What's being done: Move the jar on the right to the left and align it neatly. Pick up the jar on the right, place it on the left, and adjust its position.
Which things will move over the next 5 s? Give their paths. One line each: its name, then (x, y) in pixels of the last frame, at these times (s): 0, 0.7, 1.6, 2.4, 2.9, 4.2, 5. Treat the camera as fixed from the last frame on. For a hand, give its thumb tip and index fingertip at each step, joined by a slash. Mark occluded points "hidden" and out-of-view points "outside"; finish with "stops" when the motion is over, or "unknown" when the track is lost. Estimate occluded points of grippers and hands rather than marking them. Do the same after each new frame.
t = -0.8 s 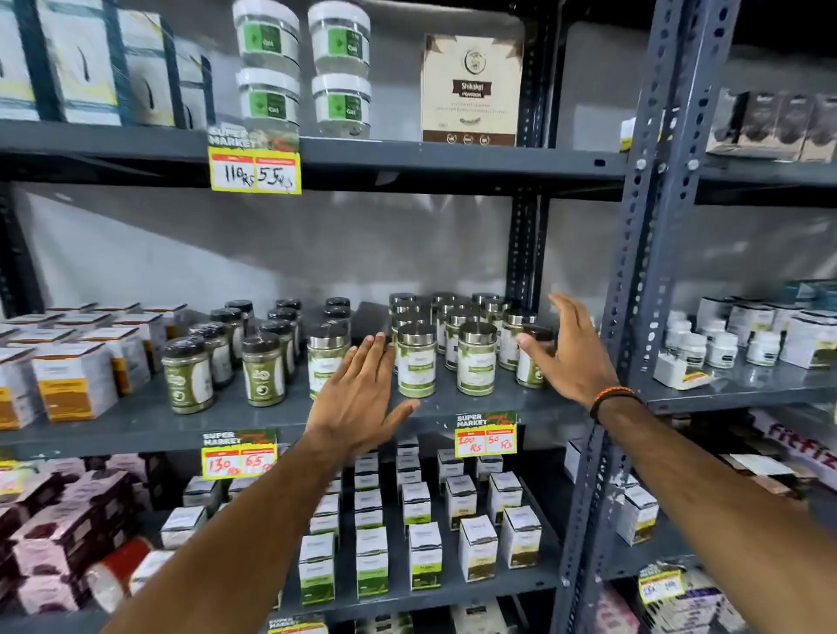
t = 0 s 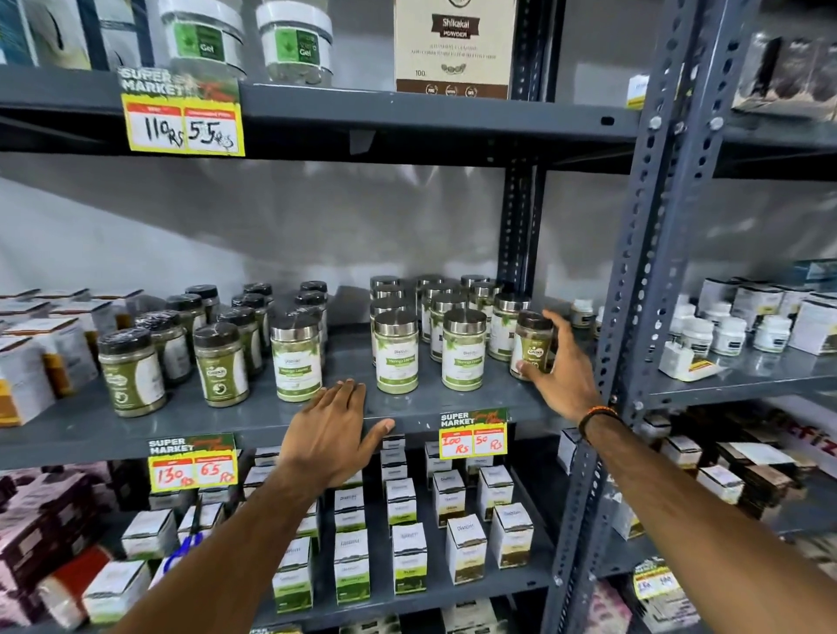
green-label jar with dark lid: (531, 346) (483, 335) (237, 382) (249, 376) stops
white-and-green label jar with silver lid: (297, 357) (297, 357) (297, 357) (297, 357) (297, 357) (453, 299) (537, 353)
left hand: (388, 417)/(358, 383) (361, 405)/(335, 350) (92, 441)/(80, 402) (105, 442)/(91, 406) (107, 441)/(92, 405) (346, 378)/(317, 321) (393, 415)/(362, 377)
right hand: (517, 369)/(543, 313) (470, 365)/(500, 295) (226, 408)/(250, 331) (237, 420)/(267, 377) (282, 374)/(308, 333) (442, 328)/(476, 248) (531, 373)/(551, 317)

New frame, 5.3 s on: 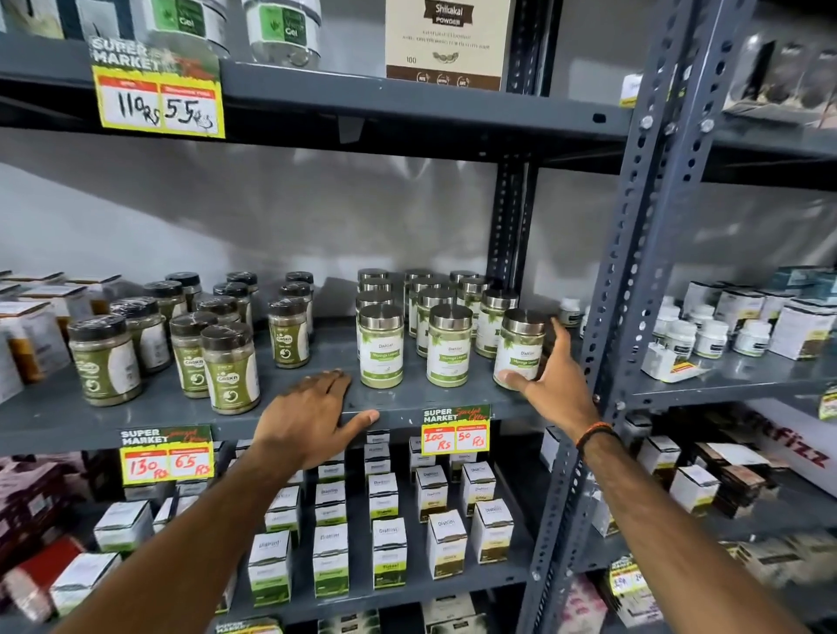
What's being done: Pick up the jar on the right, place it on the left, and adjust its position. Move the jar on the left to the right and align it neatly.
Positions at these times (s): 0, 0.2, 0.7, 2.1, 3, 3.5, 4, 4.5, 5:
green-label jar with dark lid: (230, 369) (230, 369) (230, 369) (230, 369) (230, 366) (267, 361) (284, 354) stops
left hand: (375, 409)/(345, 376) (375, 409)/(344, 375) (375, 410)/(344, 374) (368, 366)/(339, 300) (54, 407)/(32, 363) (76, 421)/(68, 388) stops
right hand: (502, 378)/(551, 322) (499, 384)/(530, 354) (495, 376)/(518, 357) (456, 360)/(493, 324) (200, 387)/(235, 320) (232, 395)/(291, 322) (249, 393)/(288, 372) (246, 389)/(287, 375) (231, 397)/(290, 384)

